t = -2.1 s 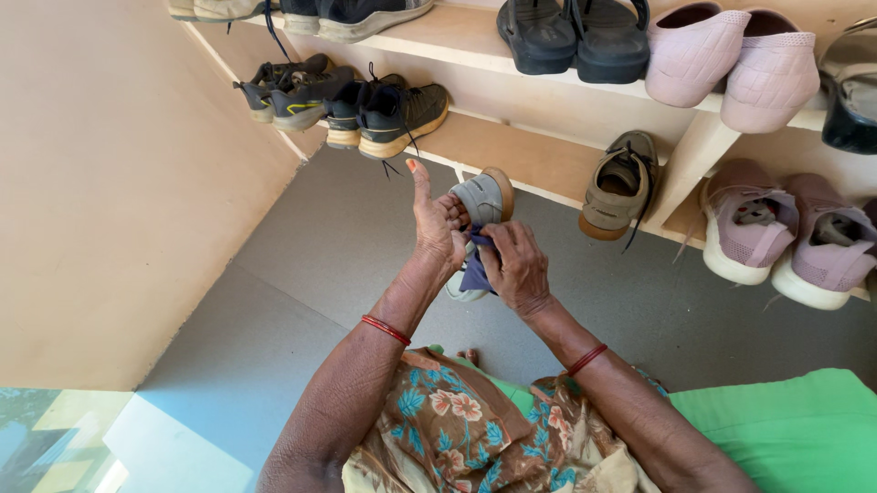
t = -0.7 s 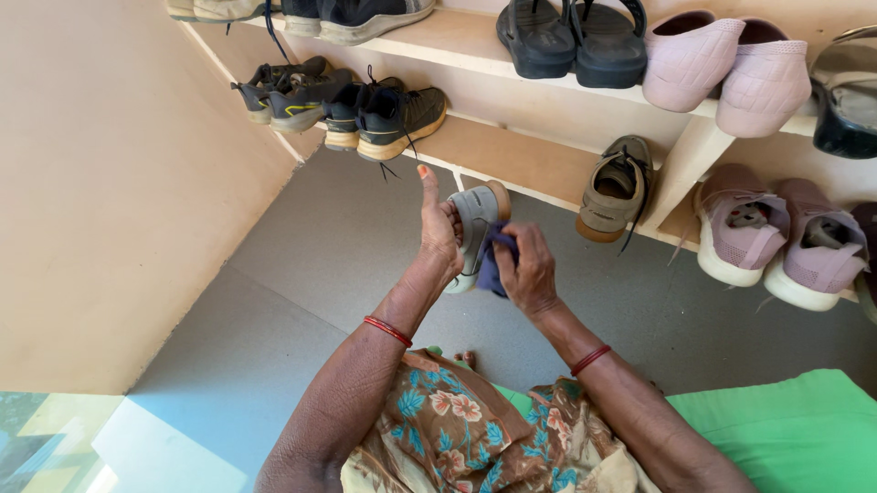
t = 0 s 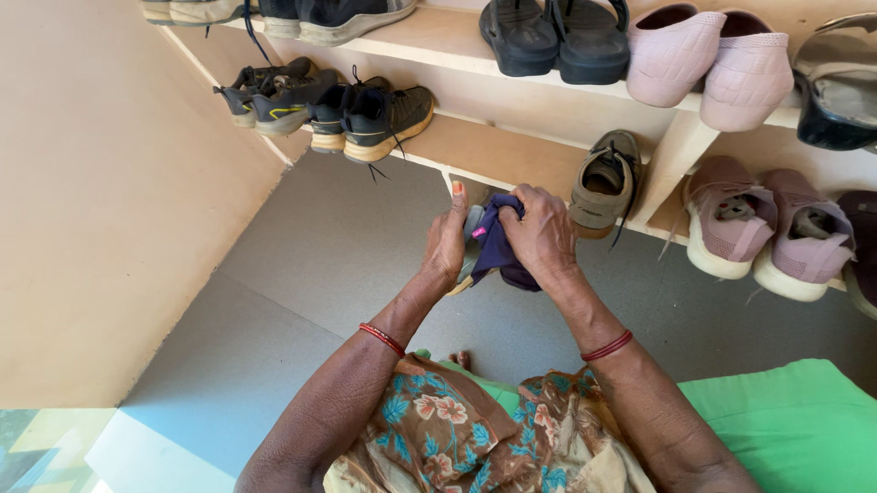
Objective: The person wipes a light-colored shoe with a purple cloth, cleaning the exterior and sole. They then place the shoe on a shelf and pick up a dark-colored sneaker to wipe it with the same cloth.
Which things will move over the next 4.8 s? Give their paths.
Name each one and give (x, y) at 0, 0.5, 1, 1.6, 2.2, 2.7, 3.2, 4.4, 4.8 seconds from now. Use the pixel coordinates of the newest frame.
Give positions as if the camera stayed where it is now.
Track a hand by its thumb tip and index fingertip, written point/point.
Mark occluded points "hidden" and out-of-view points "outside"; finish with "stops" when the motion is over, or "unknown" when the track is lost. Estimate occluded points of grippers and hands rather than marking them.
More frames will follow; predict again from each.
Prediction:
light grey lace-up shoe: (473, 244) (485, 252) (490, 250) (489, 251) (495, 266) (490, 293) (509, 257) (485, 239) (482, 240)
purple cloth: (497, 244) (518, 262) (519, 279) (522, 253) (538, 274) (545, 289) (518, 208) (524, 223) (528, 218)
left hand: (455, 188)/(478, 219) (474, 197)/(473, 245) (464, 193)/(478, 230) (489, 212)/(491, 233) (517, 254)/(499, 263) (530, 297)/(518, 278) (483, 227)/(446, 220) (477, 253)/(460, 210) (473, 257)/(464, 212)
right hand: (504, 208)/(513, 203) (510, 215)/(501, 220) (516, 230)/(509, 235) (515, 218)/(509, 219) (521, 221)/(512, 229) (504, 257)/(512, 260) (518, 212)/(526, 204) (522, 200)/(525, 192) (534, 194)/(542, 188)

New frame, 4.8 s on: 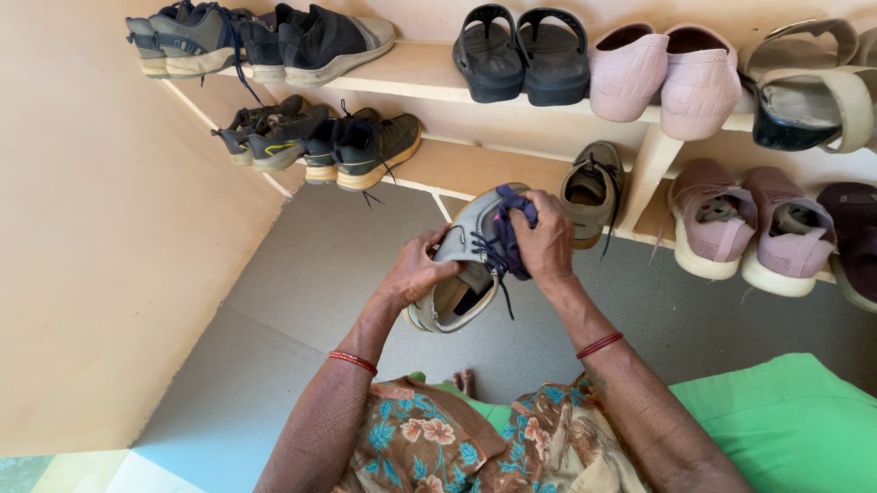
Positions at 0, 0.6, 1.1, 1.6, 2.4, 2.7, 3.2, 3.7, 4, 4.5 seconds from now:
purple cloth: (510, 230) (496, 237) (493, 240) (499, 242) (520, 207) (506, 229) (527, 213) (527, 195) (475, 221) (494, 210)
left hand: (457, 272)/(448, 229) (458, 267)/(442, 223) (456, 269)/(442, 222) (457, 265)/(439, 218) (460, 267)/(447, 221) (453, 264)/(438, 220) (452, 261)/(435, 215) (457, 278)/(446, 224) (468, 285)/(456, 227) (468, 285)/(456, 223)
right hand: (513, 207)/(520, 201) (487, 229)/(490, 220) (490, 238)/(489, 234) (491, 235)/(489, 230) (526, 200)/(533, 197) (509, 209)/(512, 205) (535, 191)/(536, 189) (526, 184)/(532, 182) (479, 233)/(480, 223) (497, 219)/(500, 209)

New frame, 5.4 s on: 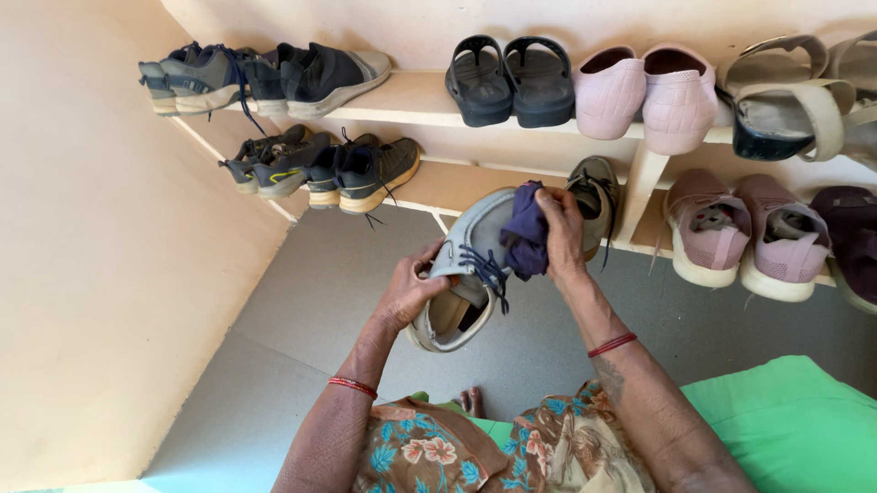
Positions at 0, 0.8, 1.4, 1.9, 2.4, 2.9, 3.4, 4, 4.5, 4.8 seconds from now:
light grey lace-up shoe: (470, 264) (450, 247) (445, 244) (433, 243) (473, 242) (499, 234) (517, 212) (537, 193) stops
purple cloth: (526, 230) (486, 245) (485, 239) (465, 251) (503, 262) (525, 237) (538, 222) (602, 202) (564, 226) (527, 245)
left hand: (453, 282)/(448, 240) (430, 251)/(437, 242) (428, 246)/(433, 238) (424, 245)/(407, 234) (467, 238)/(459, 240) (506, 256)/(495, 258) (515, 238)/(499, 219) (516, 228)/(488, 213) (418, 445)/(404, 440) (438, 464)/(427, 460)
right hand: (545, 193)/(539, 193) (490, 238)/(488, 236) (494, 237)/(491, 237) (457, 262)/(477, 253) (498, 261)/(500, 257) (523, 235)/(534, 234) (533, 223)/(542, 216) (598, 205)/(611, 194) (563, 226)/(572, 216) (531, 242)/(536, 228)

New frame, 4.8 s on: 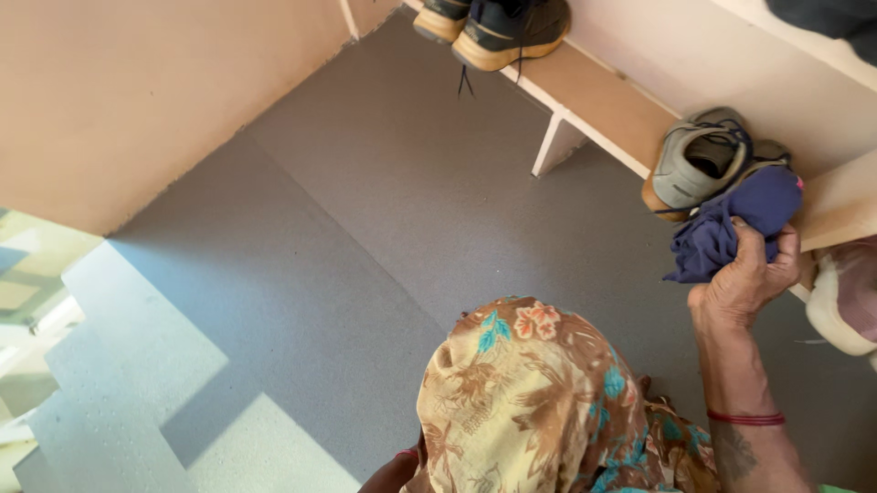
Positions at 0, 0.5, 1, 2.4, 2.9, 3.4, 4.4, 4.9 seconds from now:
purple cloth: (730, 223) (680, 225) (683, 224) (670, 203) (721, 196) (847, 186) (768, 191) (754, 192)
dark sneaker with tan sole: (513, 30) (513, 30) (513, 30) (530, 27) (632, 145) (672, 138) (741, 177) (729, 176)
left hand: (458, 396)/(438, 384) (456, 401)/(437, 390) (457, 390)/(440, 379) (514, 51)/(518, 44) (624, 128)/(627, 115) (671, 148)/(670, 129) (718, 206)/(729, 189) (699, 204)/(713, 186)
right hand: (741, 223)/(760, 209) (688, 225)/(701, 210) (692, 223)/(702, 215) (683, 195)/(686, 187) (749, 175)/(739, 172) outside (777, 184)/(781, 172) (761, 187)/(776, 178)

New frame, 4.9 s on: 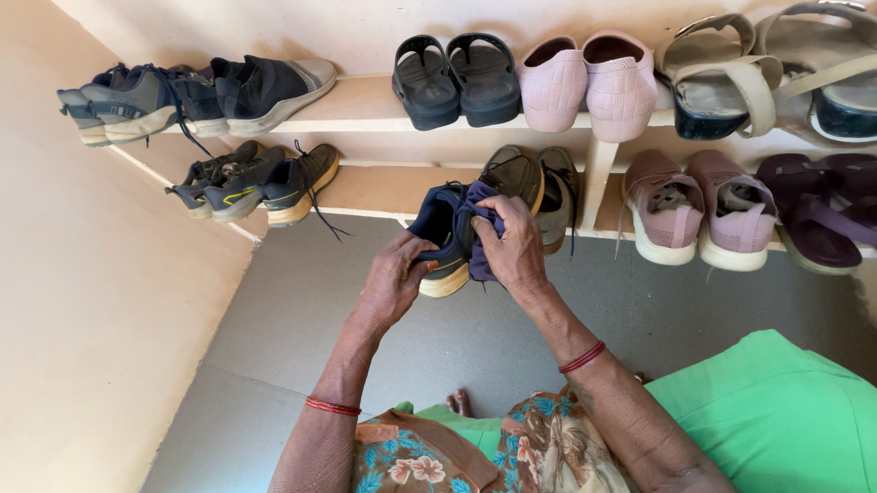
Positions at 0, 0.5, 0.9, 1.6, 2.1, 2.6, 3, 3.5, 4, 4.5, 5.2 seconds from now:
purple cloth: (478, 227) (477, 235) (472, 243) (498, 227) (511, 221) (497, 226) (462, 248) (459, 254) (466, 255) (471, 251) (506, 230)
dark sneaker with tan sole: (463, 223) (461, 218) (461, 214) (467, 221) (468, 221) (466, 221) (471, 207) (468, 212) (463, 211) (467, 211) (467, 223)
right hand: (480, 222)/(483, 212) (478, 222)/(481, 221) (470, 229)/(473, 230) (503, 214)/(508, 209) (522, 206)/(526, 205) (504, 210)/(510, 209) (466, 242)/(468, 237) (460, 255)/(464, 247) (470, 249)/(474, 243) (473, 249)/(476, 246) (514, 211)/(517, 208)

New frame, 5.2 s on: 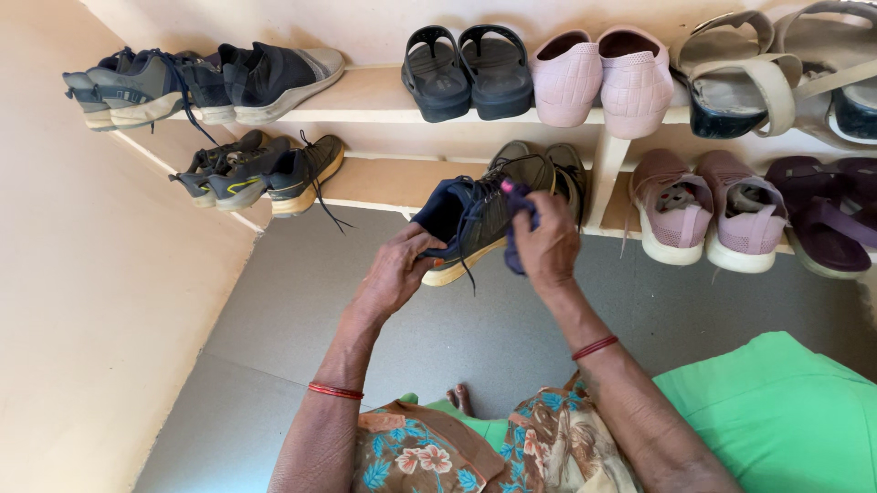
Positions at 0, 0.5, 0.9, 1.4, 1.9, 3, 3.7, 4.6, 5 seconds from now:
purple cloth: (517, 225) (524, 217) (509, 217) (508, 220) (487, 238) (499, 236) (492, 240) (522, 235) (497, 253)
left hand: (439, 263)/(444, 249) (433, 268)/(440, 255) (427, 268)/(437, 256) (428, 268)/(436, 258) (430, 266)/(435, 250) (440, 257)/(439, 244) (442, 248)/(442, 239) stops
right hand: (525, 206)/(528, 203) (534, 201)/(538, 196) (517, 202)/(517, 192) (516, 205)/(518, 196) (491, 228)/(493, 225) (504, 217)/(508, 215) (496, 223)/(498, 222) (527, 211)/(531, 208) (502, 233)/(504, 231)

